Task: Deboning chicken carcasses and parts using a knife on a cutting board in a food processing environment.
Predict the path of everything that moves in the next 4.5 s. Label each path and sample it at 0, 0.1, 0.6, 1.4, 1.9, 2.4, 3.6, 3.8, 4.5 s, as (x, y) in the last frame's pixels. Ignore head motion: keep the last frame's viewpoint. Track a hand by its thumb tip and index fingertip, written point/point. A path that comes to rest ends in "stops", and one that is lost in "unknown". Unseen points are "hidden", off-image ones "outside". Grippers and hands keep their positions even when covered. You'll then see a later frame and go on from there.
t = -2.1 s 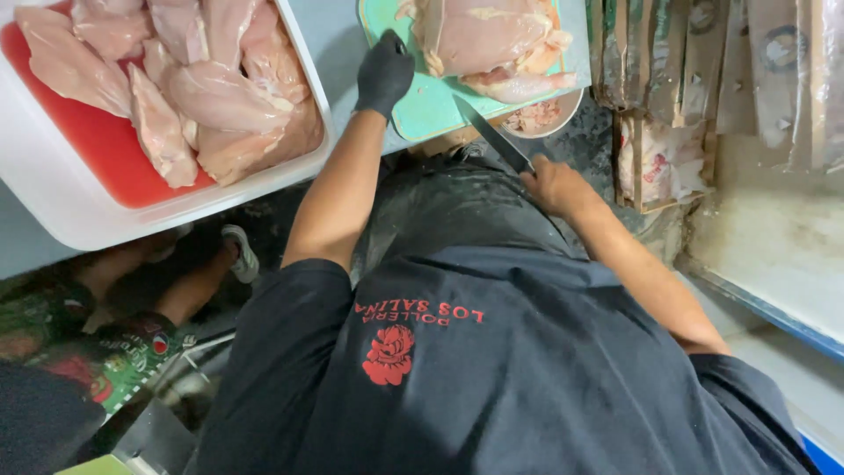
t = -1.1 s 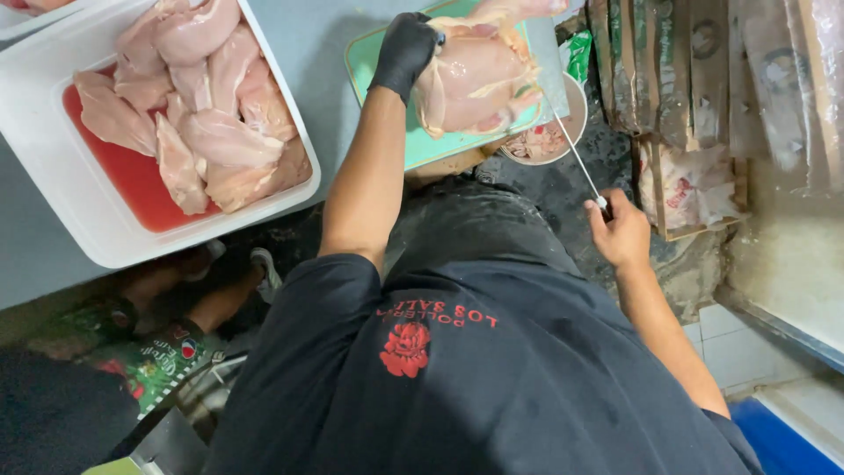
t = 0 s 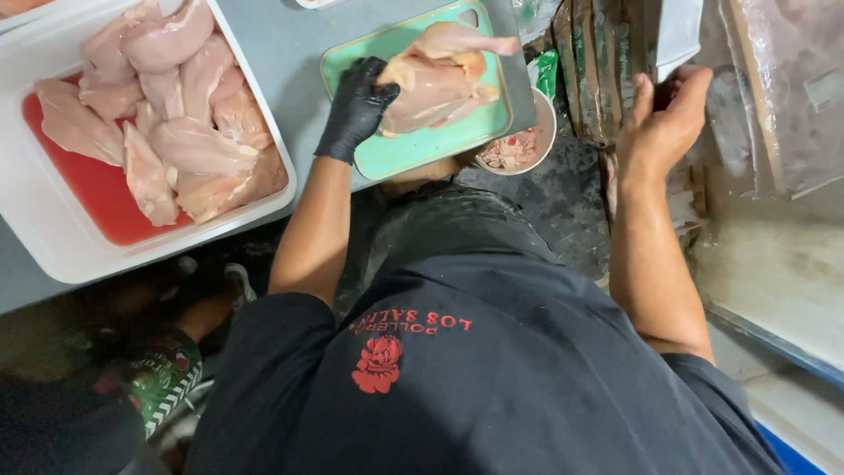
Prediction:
large kitchen knife: (677, 37) (661, 39) (629, 92) (605, 83) (599, 87) (588, 125) (527, 49) (490, 76) (465, 137)
whole raw chicken carcass: (435, 84) (422, 84) (463, 83) (478, 78) (479, 85) (467, 85) (454, 68) (438, 71) (449, 77)
left hand: (397, 88)/(384, 75) (390, 87)/(369, 58) (417, 19)/(410, 28) (448, 92)/(433, 83) (435, 100)/(434, 122) (414, 90)/(415, 112) (427, 98)/(419, 112) (414, 96)/(410, 113) (401, 136)/(396, 123)
right hand: (644, 77)/(659, 84) (635, 84)/(656, 92) (616, 151)/(639, 156) (601, 147)/(622, 150) (598, 151)/(615, 152) (591, 179)/(606, 179) (538, 83)/(557, 88) (517, 115)/(530, 116) (506, 169)/(520, 161)

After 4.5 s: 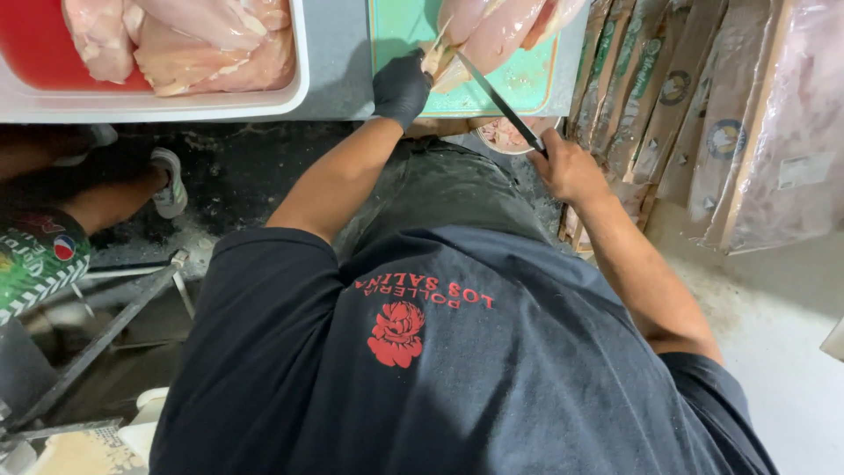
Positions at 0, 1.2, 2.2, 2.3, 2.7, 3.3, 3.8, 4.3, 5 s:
large kitchen knife: (501, 103) (496, 107) (622, 173) (639, 169) (618, 168) (610, 73) (572, 66) (535, 30) (536, 40)
whole raw chicken carcass: (498, 26) (504, 16) (566, 38) (566, 38) (495, 11) (536, 13) (493, 29) stops
scrap of chicken skin: (435, 59) (416, 82) (567, 150) (594, 142) (596, 119) hidden hidden hidden hidden
left hand: (425, 74)/(423, 56) (393, 104)/(389, 90) (588, 166)/(581, 150) (602, 160)/(607, 146) (583, 49)/(577, 3) (520, 98)/(520, 91) (485, 135)/(483, 113) (461, 35)/(496, 13) (455, 46)/(484, 29)
right hand: (531, 153)/(547, 149) (525, 151)/(536, 141) (609, 212)/(613, 221) (620, 216)/(625, 224) (608, 214)/(611, 220) (615, 131)/(610, 138) (577, 117)/(582, 118) (562, 84)/(577, 92) (565, 84)/(578, 87)

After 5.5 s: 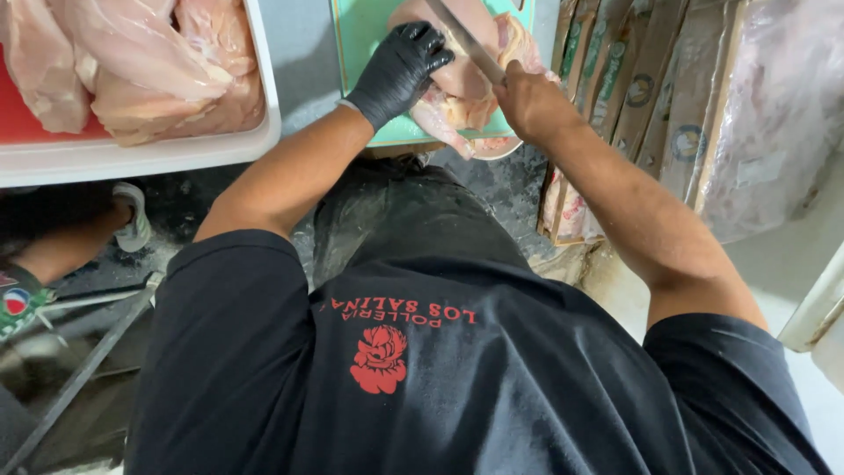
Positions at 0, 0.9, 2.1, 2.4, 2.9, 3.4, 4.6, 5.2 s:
large kitchen knife: (470, 42) (513, 100) (510, 87) (531, 102) (511, 83) (497, 78) (480, 54) (492, 53)
whole raw chicken carcass: (464, 59) (463, 56) (468, 66) (470, 73) (471, 75) (467, 69) (470, 61) (466, 56)
left hand: (421, 73)/(450, 57) (432, 70)/(446, 58) (431, 54)/(450, 40) (429, 57)/(452, 48) (424, 63)/(446, 57) (430, 60)/(437, 63) (432, 62)/(444, 57) (438, 56)/(444, 46)
right hand: (497, 82)/(512, 92) (547, 151)/(565, 147) (551, 119)/(567, 137) (576, 141)/(604, 149) (548, 119)/(569, 131) (548, 119)/(564, 138) (514, 93)/(532, 98) (527, 82)/(545, 84)

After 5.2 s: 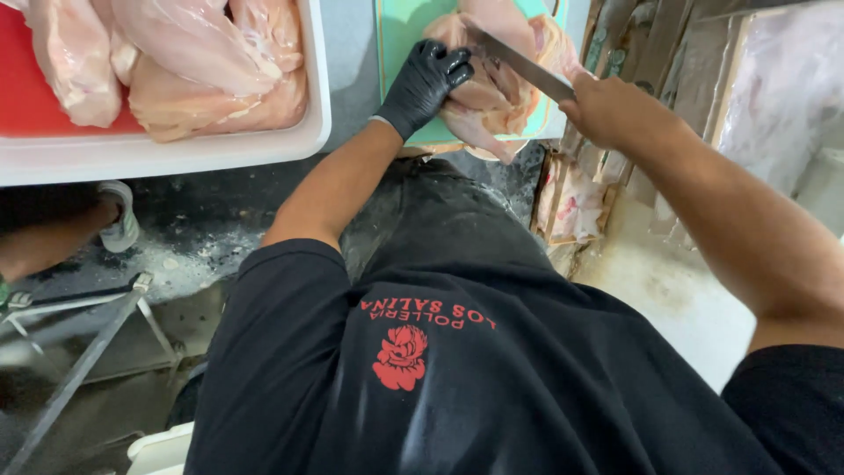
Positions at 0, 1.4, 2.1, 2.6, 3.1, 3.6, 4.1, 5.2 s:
large kitchen knife: (522, 65) (538, 69) (581, 98) (563, 129) (524, 118) (510, 120) (505, 112) (520, 126)
whole raw chicken carcass: (493, 66) (492, 65) (484, 72) (489, 76) (483, 79) (480, 83) (483, 78) (486, 75)
left hand: (459, 64)/(465, 54) (442, 91)/(444, 81) (427, 96)/(445, 82) (463, 126)/(473, 91) (462, 99)/(468, 94) (454, 96)/(458, 100) (440, 105)/(443, 104) (403, 93)/(402, 61)
right hand: (558, 95)/(572, 98) (586, 104)/(610, 117) (628, 108)/(660, 124) (609, 162)/(632, 183) (561, 159)/(574, 163) (554, 176)/(567, 162) (537, 151)/(552, 158) (561, 160)/(574, 172)

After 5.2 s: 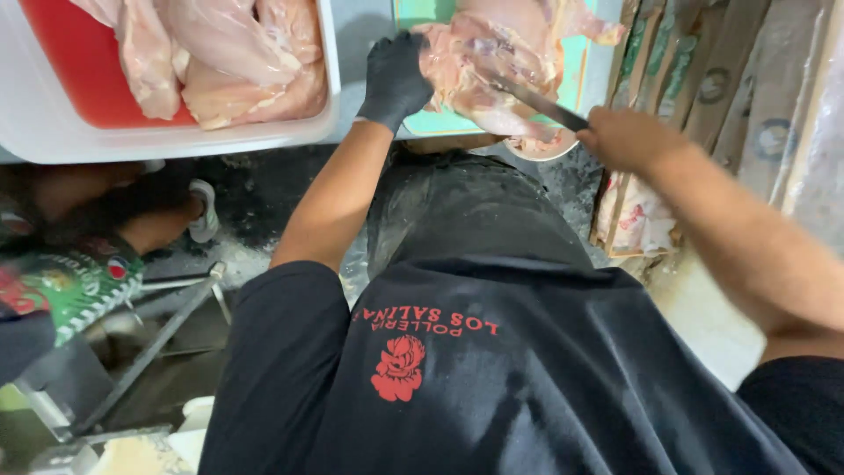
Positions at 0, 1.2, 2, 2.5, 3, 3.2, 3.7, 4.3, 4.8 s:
large kitchen knife: (535, 100) (479, 106) (470, 110) (488, 163) (532, 131) (554, 130) (597, 134) outside (615, 55)
whole raw chicken carcass: (508, 55) (527, 52) (527, 52) (527, 52) (527, 52) (527, 52) (535, 52) (457, 44) (479, 34)
chicken breast fillet: (435, 63) (447, 100) (420, 93) (407, 123) (312, 33) outside stops
left hand: (430, 81)/(428, 50) (428, 103)/(445, 70) (426, 97)/(431, 61) (412, 107)/(406, 71) unknown
right hand: (580, 134)/(597, 148) (491, 152)/(506, 155) (477, 157)/(491, 163) (501, 206)/(506, 205) (551, 175)/(556, 174) (563, 179)/(573, 182) (584, 182)/(589, 191) (609, 5)/outside (611, 118)/(624, 88)

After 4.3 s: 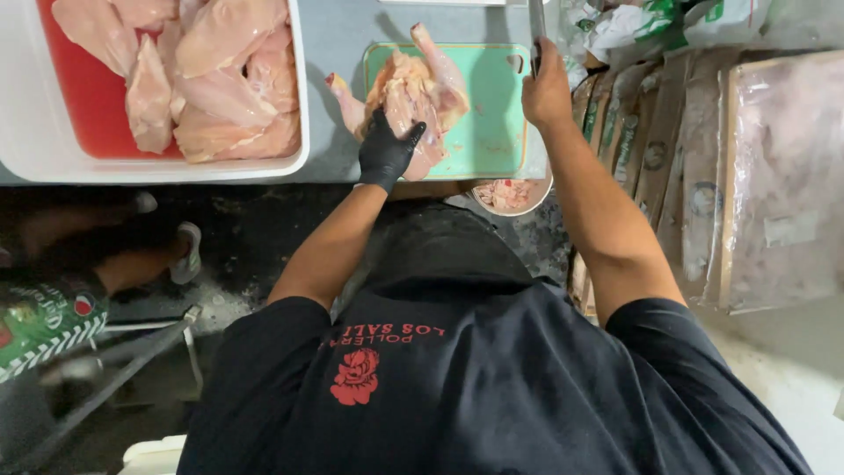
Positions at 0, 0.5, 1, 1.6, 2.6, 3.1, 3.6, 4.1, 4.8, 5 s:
large kitchen knife: (537, 20) (542, 119) (484, 129) (468, 114) (481, 174) (479, 173) (482, 183) (491, 183) (481, 161) (462, 125)
whole raw chicken carcass: (409, 106) (428, 99) (454, 98) (454, 107) (455, 103) (455, 93) (452, 96) (455, 100) (444, 96) (446, 98)
left hand: (422, 123)/(377, 107) (445, 120)/(401, 93) (456, 110)/(425, 80) (461, 113)/(438, 85) (455, 110)/(430, 79) (450, 109)/(432, 76) (451, 112)/(426, 78) (453, 113)/(428, 77) (453, 120)/(422, 83) (458, 120)/(430, 84)
right hand: (535, 82)/(541, 46) (544, 171)/(553, 147) (500, 184)/(510, 179) (475, 153)/(484, 156) (482, 222)/(489, 226) (476, 226)/(484, 229) (488, 228)/(498, 233) (501, 223)/(505, 229) (487, 212)/(496, 204) (470, 175)/(480, 175)

